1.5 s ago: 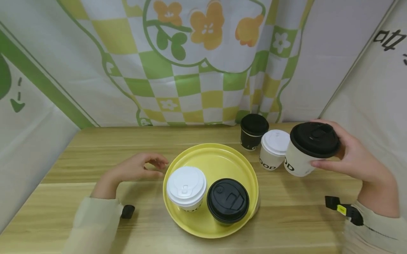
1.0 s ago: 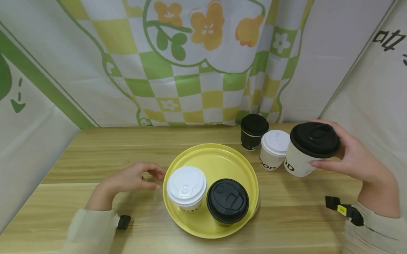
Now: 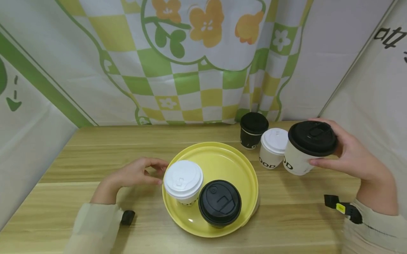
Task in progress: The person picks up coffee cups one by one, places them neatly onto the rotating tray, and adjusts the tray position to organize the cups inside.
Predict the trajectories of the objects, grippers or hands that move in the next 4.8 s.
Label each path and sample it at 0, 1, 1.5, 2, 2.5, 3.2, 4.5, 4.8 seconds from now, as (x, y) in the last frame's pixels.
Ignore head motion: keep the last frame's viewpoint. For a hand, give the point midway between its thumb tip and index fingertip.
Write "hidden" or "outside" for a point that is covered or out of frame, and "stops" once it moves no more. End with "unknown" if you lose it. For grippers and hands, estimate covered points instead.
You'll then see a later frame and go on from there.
white MOMO cup with white lid: (184, 183) (183, 178) (182, 177) (183, 177) (182, 175) (183, 171) (185, 166) (185, 166)
green cup with black lid: (220, 204) (211, 206) (209, 205) (210, 205) (207, 205) (200, 204) (191, 201) (191, 201)
white cup with black lid: (308, 147) (309, 147) (306, 148) (303, 149) (302, 149) (296, 148) (253, 165) (247, 177)
left hand: (163, 172) (166, 165) (167, 164) (157, 180) (157, 179) (161, 173) (166, 168) (167, 167)
right hand: (302, 142) (303, 142) (300, 144) (296, 144) (295, 144) (290, 145) (247, 161) (240, 171)

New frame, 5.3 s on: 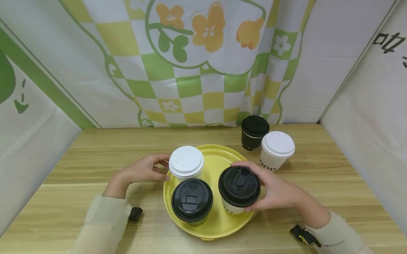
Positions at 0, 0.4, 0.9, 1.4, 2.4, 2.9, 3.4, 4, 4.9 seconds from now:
white cup with black lid: (239, 190) (237, 195) (234, 198) stops
right hand: (232, 185) (230, 190) (227, 195) (228, 195) (241, 183) (267, 156) (280, 139) (277, 140) (271, 144)

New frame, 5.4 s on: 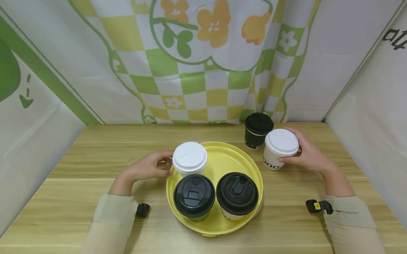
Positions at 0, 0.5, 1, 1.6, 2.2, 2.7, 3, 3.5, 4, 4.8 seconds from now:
white MOMO cup with white lid: (191, 164) (191, 164) (191, 164) (191, 163) (193, 160) (194, 159) (194, 158) (194, 158) (194, 158) (197, 155)
green cup with black lid: (195, 198) (195, 198) (195, 198) (193, 197) (190, 194) (188, 192) (188, 192) (188, 192) (188, 192) (184, 188)
white cup with black lid: (237, 195) (237, 195) (237, 195) (235, 197) (232, 199) (229, 201) (229, 200) (229, 200) (229, 200) (222, 202)
white GOOD cup with white lid: (279, 149) (281, 148) (284, 148) (286, 147) stops
left hand: (173, 164) (173, 164) (173, 164) (173, 162) (176, 160) (178, 158) (178, 158) (165, 169) (166, 174) (168, 166)
right hand: (274, 143) (275, 143) (277, 142) (280, 141) stops

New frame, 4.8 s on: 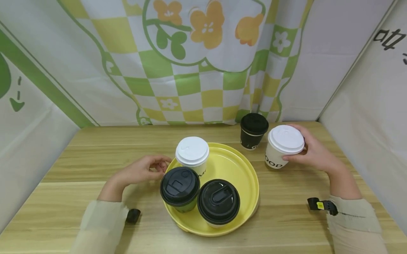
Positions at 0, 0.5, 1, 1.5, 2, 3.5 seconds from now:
white MOMO cup with white lid: (193, 157) (195, 156) (197, 155) (197, 154) (197, 154) (204, 152)
green cup with black lid: (181, 189) (179, 187) (178, 184) (178, 184) (178, 183) (178, 176)
white cup with black lid: (219, 202) (215, 204) (211, 204) (212, 204) (212, 203) (203, 202)
left hand: (164, 167) (167, 164) (169, 161) (154, 174) (158, 181) (162, 173)

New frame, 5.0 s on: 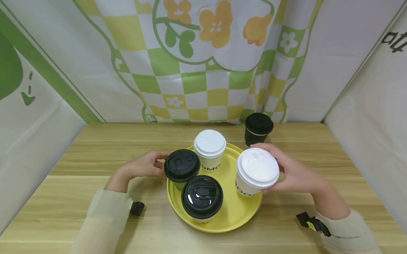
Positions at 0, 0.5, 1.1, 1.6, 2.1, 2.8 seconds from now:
white GOOD cup with white lid: (256, 172) (247, 182) (244, 189) stops
right hand: (250, 168) (242, 177) (239, 184) (237, 186) (241, 185) (264, 155)

